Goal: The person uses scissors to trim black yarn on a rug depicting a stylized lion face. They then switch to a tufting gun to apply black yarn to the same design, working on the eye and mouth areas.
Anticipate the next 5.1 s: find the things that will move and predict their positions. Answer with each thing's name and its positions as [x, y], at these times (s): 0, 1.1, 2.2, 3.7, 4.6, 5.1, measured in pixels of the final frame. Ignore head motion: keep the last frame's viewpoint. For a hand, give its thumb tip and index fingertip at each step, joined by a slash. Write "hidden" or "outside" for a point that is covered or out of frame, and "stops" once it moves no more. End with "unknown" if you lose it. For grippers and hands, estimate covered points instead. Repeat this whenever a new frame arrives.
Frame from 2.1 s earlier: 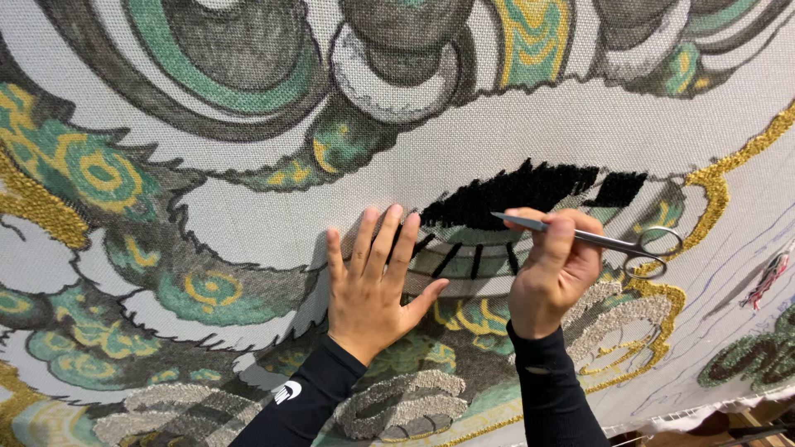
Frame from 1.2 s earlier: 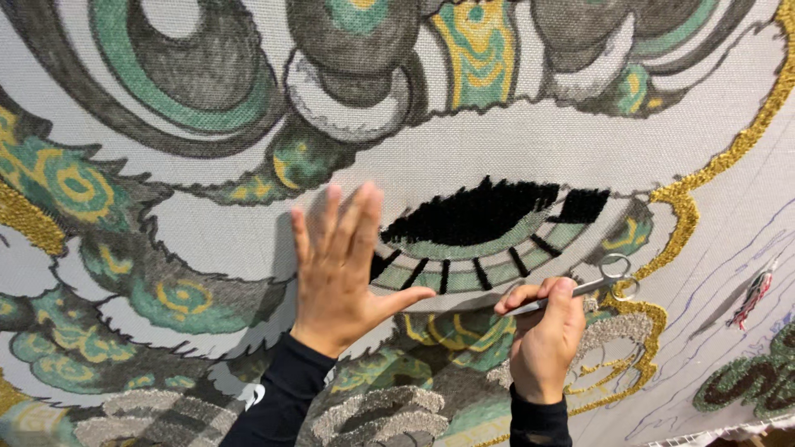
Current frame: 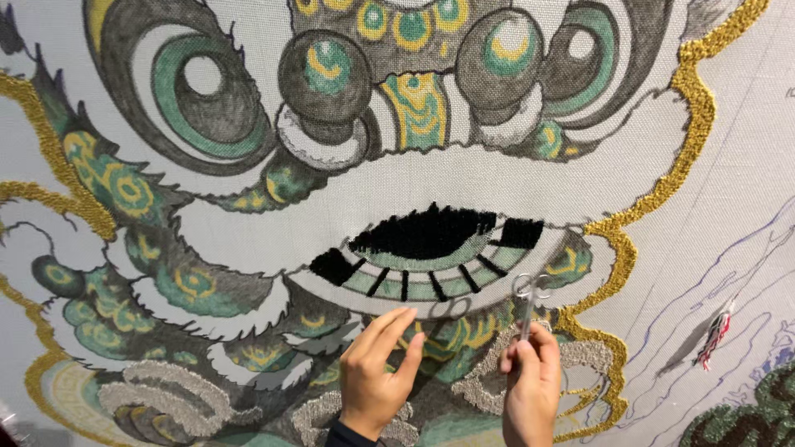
small silver scissors: [527, 320] [494, 311] [435, 304] [387, 278] [375, 278] [369, 276]
left hand: [419, 336]/[411, 309] [405, 346]/[384, 296] [333, 279]/[329, 269] [350, 270]/[343, 228] stops
right hand: [523, 341]/[523, 324] [482, 332]/[485, 316] [424, 299]/[424, 299] [364, 264]/[367, 257] [355, 261]/[353, 253] [352, 260]/[350, 253]

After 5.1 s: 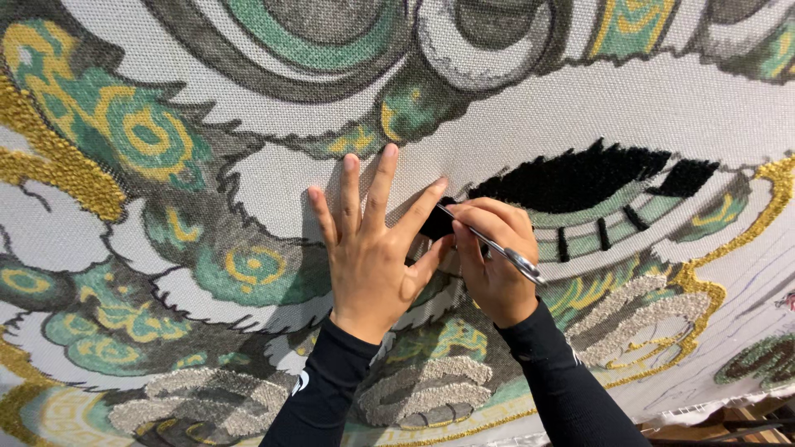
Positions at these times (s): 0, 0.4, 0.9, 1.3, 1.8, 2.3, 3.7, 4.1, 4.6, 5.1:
small silver scissors: [491, 243] [495, 242] [494, 242] [493, 247] [499, 245] [500, 246] [508, 248] stops
right hand: [460, 223]/[462, 214] [465, 223]/[465, 213] [462, 222]/[463, 212] [462, 225]/[462, 218] [466, 225]/[467, 215] [465, 224]/[468, 215] [473, 225]/[477, 219] [477, 228]/[480, 217] stops

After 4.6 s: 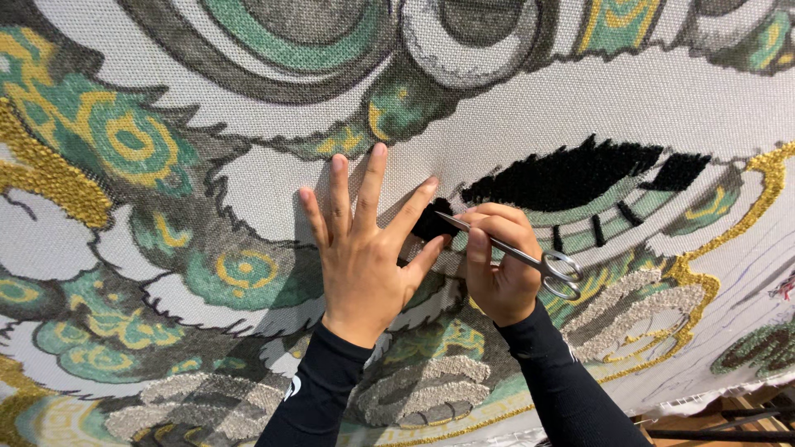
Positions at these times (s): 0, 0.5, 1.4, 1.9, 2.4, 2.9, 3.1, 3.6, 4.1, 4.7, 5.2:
small silver scissors: [508, 250] [505, 249] [487, 249] [490, 250] [491, 249] [505, 253] [502, 255] [496, 251] [486, 252] [495, 254] [481, 252]
right hand: [473, 227]/[475, 220] [471, 228]/[472, 219] [459, 224]/[458, 216] [460, 227]/[459, 219] [462, 226]/[464, 219] [472, 230]/[476, 220] [468, 230]/[473, 222] [461, 231]/[467, 221] [453, 228]/[453, 219] [459, 230]/[463, 220] [447, 224]/[449, 221]

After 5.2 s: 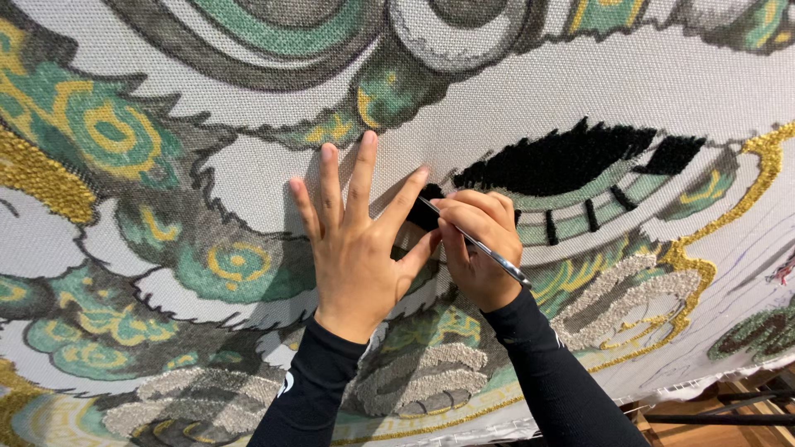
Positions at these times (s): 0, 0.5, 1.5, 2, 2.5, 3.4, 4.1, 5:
right hand: [442, 215]/[443, 211] [455, 220]/[459, 211] [452, 217]/[455, 210] [446, 217]/[445, 211] [447, 219]/[447, 212] [451, 222]/[452, 213] [452, 224]/[456, 215] [436, 218]/[435, 210]

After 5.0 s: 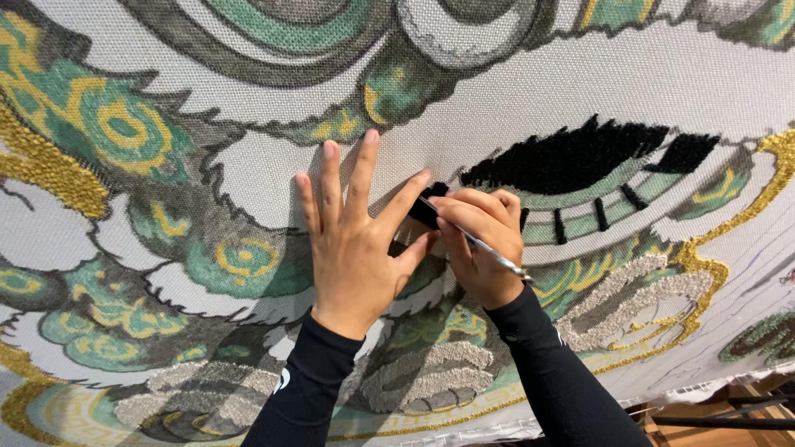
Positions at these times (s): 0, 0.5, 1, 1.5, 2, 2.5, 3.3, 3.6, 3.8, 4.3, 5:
small silver scissors: [477, 241] [476, 239] [479, 238] [482, 238] [480, 238] [493, 241] [491, 239] [484, 240] [493, 241] [479, 239] [502, 246]
right hand: [443, 214]/[441, 206] [444, 212]/[443, 206] [445, 213]/[445, 207] [449, 212]/[447, 209] [448, 212]/[446, 204] [457, 218]/[459, 210] [456, 216]/[460, 207] [452, 211]/[449, 205] [460, 217]/[460, 211] [446, 210]/[447, 207] [468, 224]/[469, 217]

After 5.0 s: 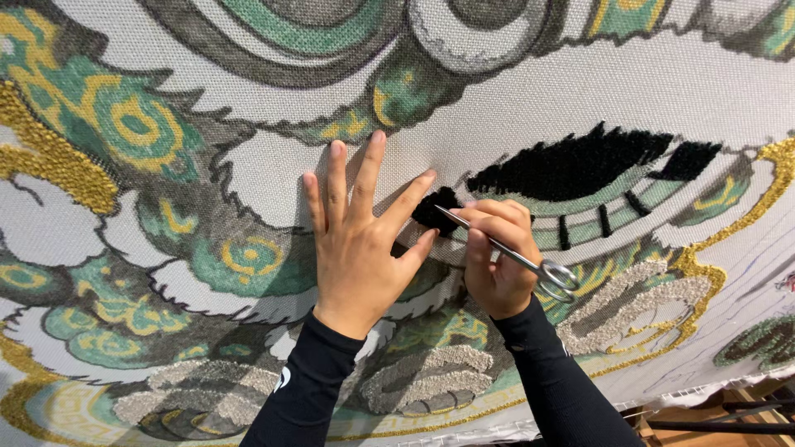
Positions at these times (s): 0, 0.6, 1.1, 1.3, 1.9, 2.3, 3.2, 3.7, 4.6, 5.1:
small silver scissors: [506, 250] [490, 249] [493, 246] [486, 245] [493, 246] [488, 245] [481, 245] [486, 243] [493, 245] [494, 245]
left hand: [434, 233]/[433, 177] [430, 230]/[432, 178] [421, 224]/[434, 183] [422, 222]/[435, 181] [412, 216]/[432, 179] stops
right hand: [471, 227]/[473, 220] [456, 223]/[457, 219] [458, 225]/[461, 221] [451, 221]/[450, 215] [457, 225]/[461, 221] [454, 221]/[450, 213] [447, 221]/[448, 214] [454, 222]/[453, 215] [457, 224]/[461, 218] [459, 222]/[462, 218]

